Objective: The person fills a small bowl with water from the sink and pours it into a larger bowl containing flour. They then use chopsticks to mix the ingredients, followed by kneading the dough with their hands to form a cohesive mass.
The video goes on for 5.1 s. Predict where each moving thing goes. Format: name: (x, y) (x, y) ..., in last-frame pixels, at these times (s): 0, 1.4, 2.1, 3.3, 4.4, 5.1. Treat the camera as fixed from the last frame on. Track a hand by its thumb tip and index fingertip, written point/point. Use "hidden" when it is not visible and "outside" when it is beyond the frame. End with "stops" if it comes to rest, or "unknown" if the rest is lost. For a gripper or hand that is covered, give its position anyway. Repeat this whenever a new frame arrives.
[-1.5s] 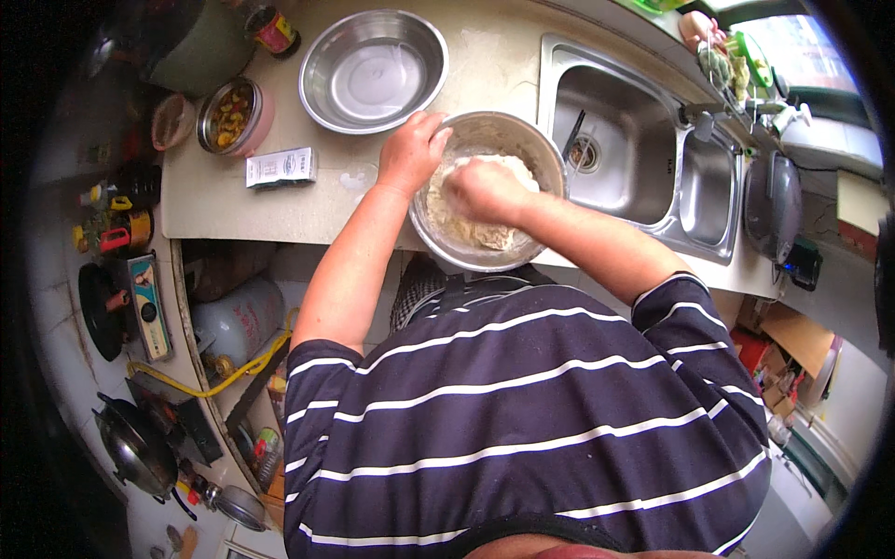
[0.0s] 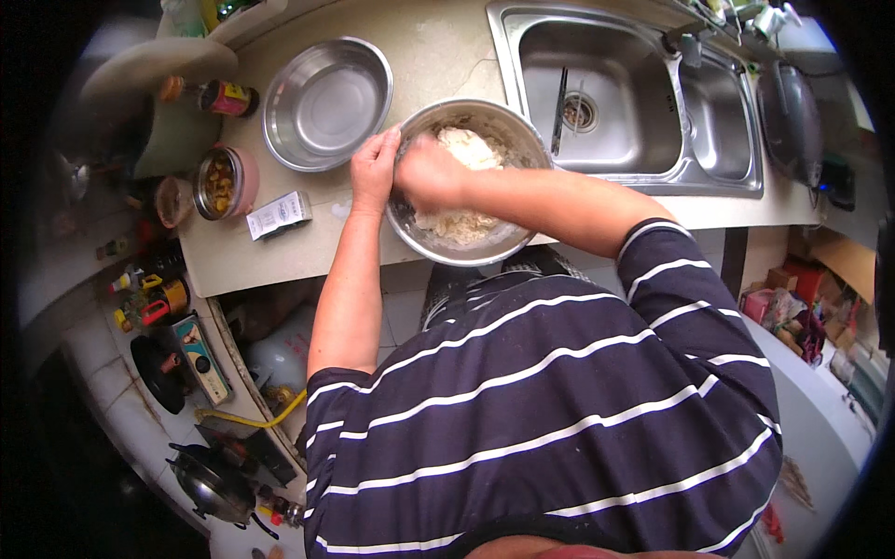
left hand: (393, 132)/(397, 126) (396, 135)/(394, 130) (382, 185)/(383, 175) (411, 139)/(420, 125) (453, 115)/(467, 106) (393, 150)/(389, 130)
right hand: (417, 189)/(420, 184) (452, 143)/(463, 143) (436, 212)/(427, 195) (447, 209)/(430, 177) (447, 208)/(433, 179) (414, 178)/(414, 169)

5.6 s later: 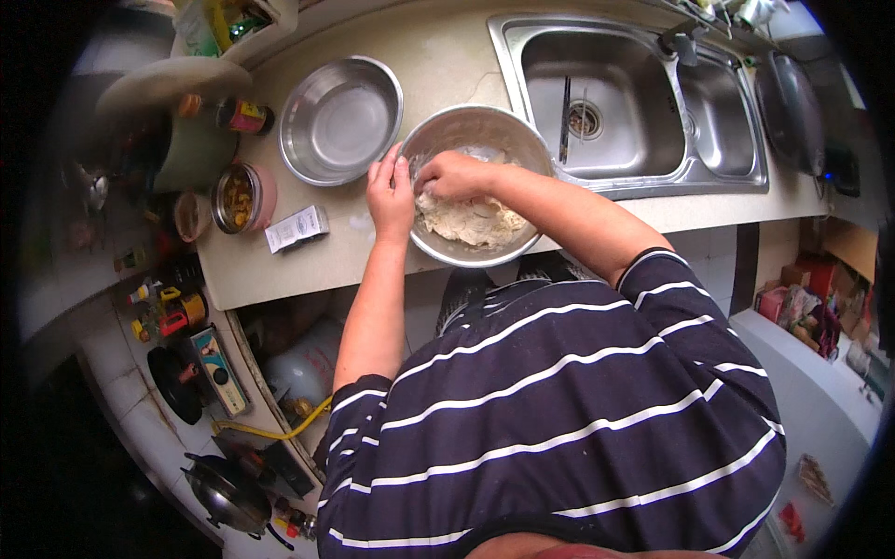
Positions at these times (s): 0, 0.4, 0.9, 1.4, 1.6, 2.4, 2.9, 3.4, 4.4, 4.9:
lump of dough: (473, 214) (472, 204) (474, 202) (475, 202) (473, 200) (484, 196) (482, 197) (470, 189) (467, 181) (473, 174)
right hand: (433, 180)/(423, 175) (442, 166)/(422, 156) (443, 180)/(423, 176) (452, 166)/(445, 158) (461, 149)/(462, 140) (429, 200)/(434, 191) (434, 203)/(436, 185) (449, 186)/(433, 168) (478, 184)/(448, 167) (474, 198)/(506, 150)

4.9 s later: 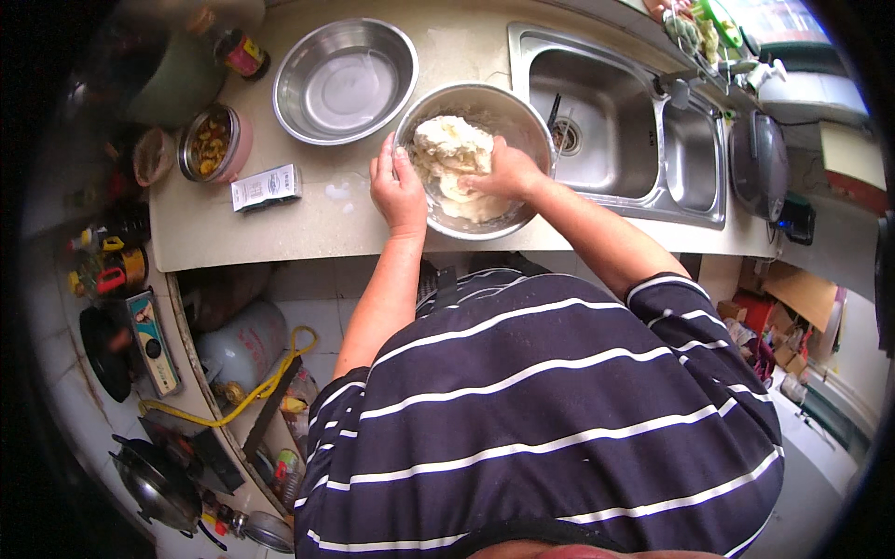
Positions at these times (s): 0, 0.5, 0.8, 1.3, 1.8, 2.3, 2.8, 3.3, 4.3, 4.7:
steel mixing bowl: (473, 161) (474, 161) (472, 157) (451, 173) (455, 171) (455, 172) (456, 172) (460, 168) (465, 167) (474, 169)
lump of dough: (460, 165) (454, 169) (450, 167) (445, 194) (452, 187) (456, 190) (449, 193) (454, 191) (462, 186) (476, 188)
left hand: (400, 150)/(393, 132) (398, 149)/(393, 132) (398, 153)/(390, 136) (447, 260)/(448, 257) (341, 82)/(338, 82) (438, 117)/(449, 103) (383, 156)/(387, 121) (384, 161)/(381, 131) (393, 156)/(390, 125) (402, 153)/(402, 122)
right hand: (459, 188)/(495, 148) (501, 185)/(498, 173) (503, 183)/(503, 169) (430, 188)/(423, 175) (446, 224)/(429, 175) (446, 223)/(426, 174) (475, 150)/(480, 130) (430, 144)/(414, 126) (492, 152)/(482, 135) (502, 158)/(503, 149)

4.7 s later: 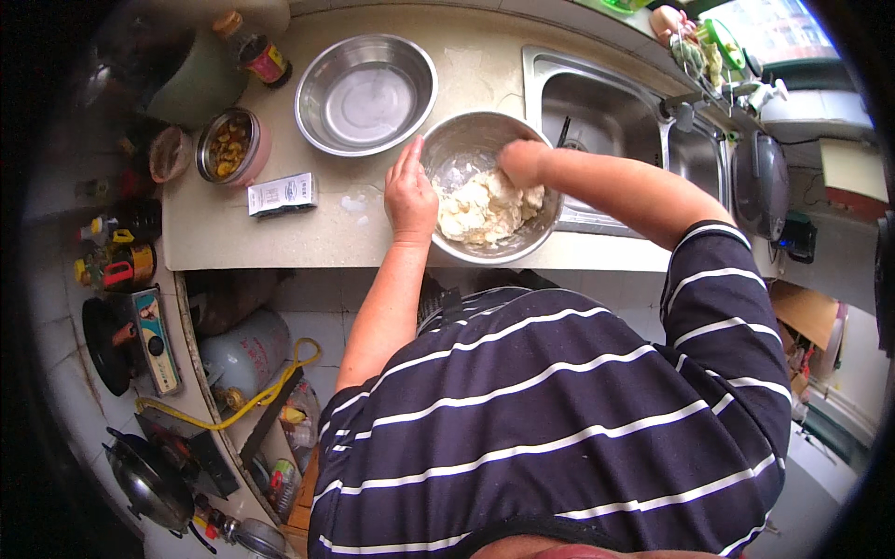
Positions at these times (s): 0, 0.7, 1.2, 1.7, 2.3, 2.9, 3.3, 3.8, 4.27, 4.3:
lump of dough: (487, 207) (489, 203) (479, 210) (473, 208) (467, 198) (476, 203) (458, 189) (470, 194) stops
right hand: (513, 179)/(514, 169) (432, 215)/(437, 209) (437, 182)/(423, 174) (478, 177)/(490, 159) (442, 183)/(445, 165) (495, 232)/(477, 216) (459, 173)/(452, 152) (469, 155)/(499, 155) (468, 230)/(462, 212) (467, 227)/(459, 208)

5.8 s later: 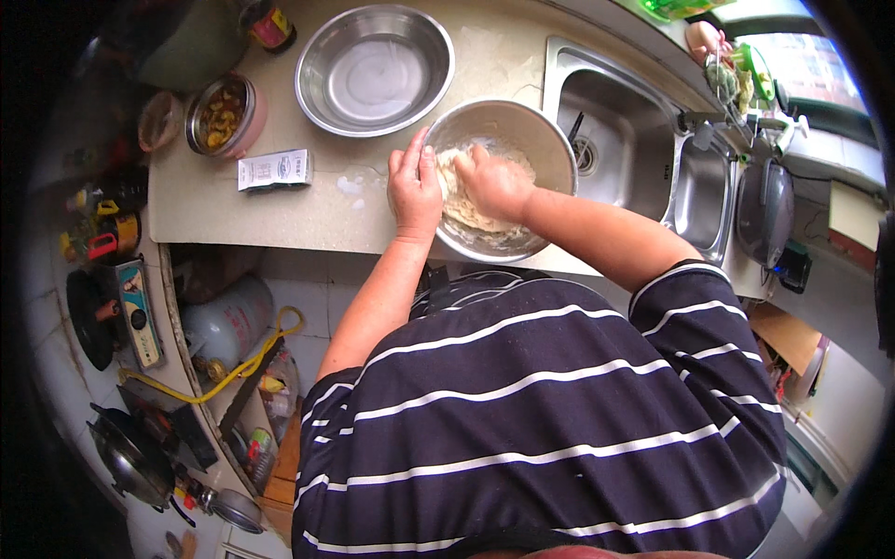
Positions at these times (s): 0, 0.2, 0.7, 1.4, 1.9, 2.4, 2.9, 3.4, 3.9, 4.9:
lump of dough: (477, 190) (472, 171) (488, 171) (486, 197) (487, 176) (486, 176) (492, 177) (475, 192) (471, 194) (480, 185)
left hand: (428, 149)/(424, 126) (424, 145)/(417, 123) (426, 139)/(418, 120) (436, 139)/(432, 119) (429, 122)/(424, 103) stops
right hand: (476, 188)/(461, 163) (467, 155)/(476, 120) (484, 148)/(484, 137) (504, 209)/(496, 191) (482, 171)/(485, 153) (467, 211)/(462, 198) (516, 138)/(522, 136) (431, 148)/(439, 153) (438, 142)/(450, 146) (508, 186)/(501, 175)

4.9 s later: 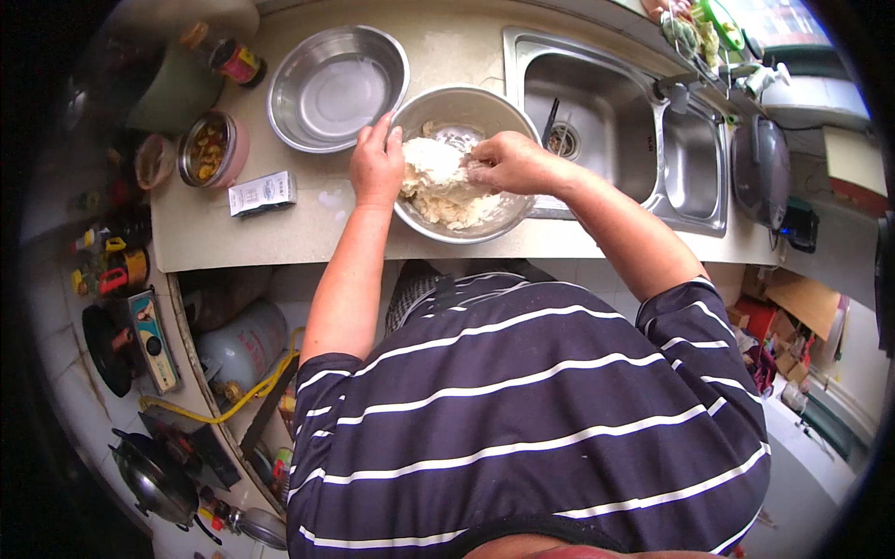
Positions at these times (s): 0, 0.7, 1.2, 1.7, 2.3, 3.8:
right hand: (477, 177)/(470, 169) (432, 135)/(440, 127) (464, 184)/(442, 135) (463, 161)/(434, 140) (491, 216)/(466, 206) (421, 204)/(421, 197)

